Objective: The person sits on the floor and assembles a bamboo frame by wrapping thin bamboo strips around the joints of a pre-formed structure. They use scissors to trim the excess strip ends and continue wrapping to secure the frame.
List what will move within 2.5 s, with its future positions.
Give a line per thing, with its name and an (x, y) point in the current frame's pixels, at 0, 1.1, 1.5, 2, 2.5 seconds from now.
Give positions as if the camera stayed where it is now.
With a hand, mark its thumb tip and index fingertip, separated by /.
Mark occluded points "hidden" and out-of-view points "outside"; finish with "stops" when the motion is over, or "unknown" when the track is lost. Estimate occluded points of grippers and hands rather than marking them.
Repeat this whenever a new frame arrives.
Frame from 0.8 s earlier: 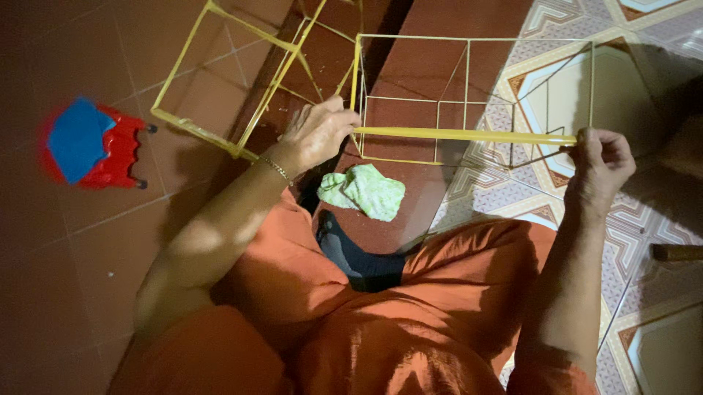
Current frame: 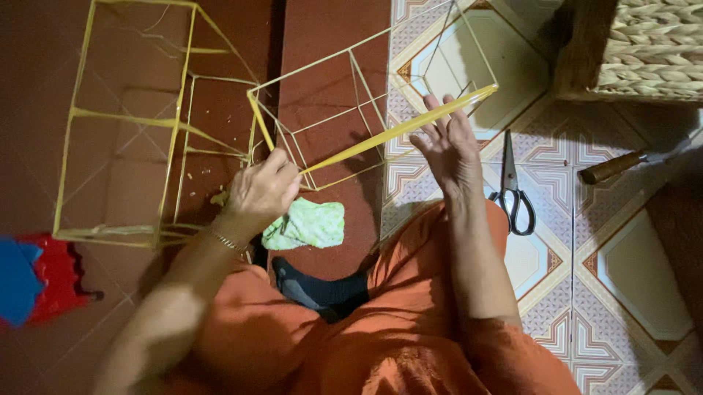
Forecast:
right hand: (453, 126)/(450, 103) (456, 114)/(452, 112) (475, 104)/(464, 105) (474, 105)/(463, 111) (467, 96)/(465, 123)

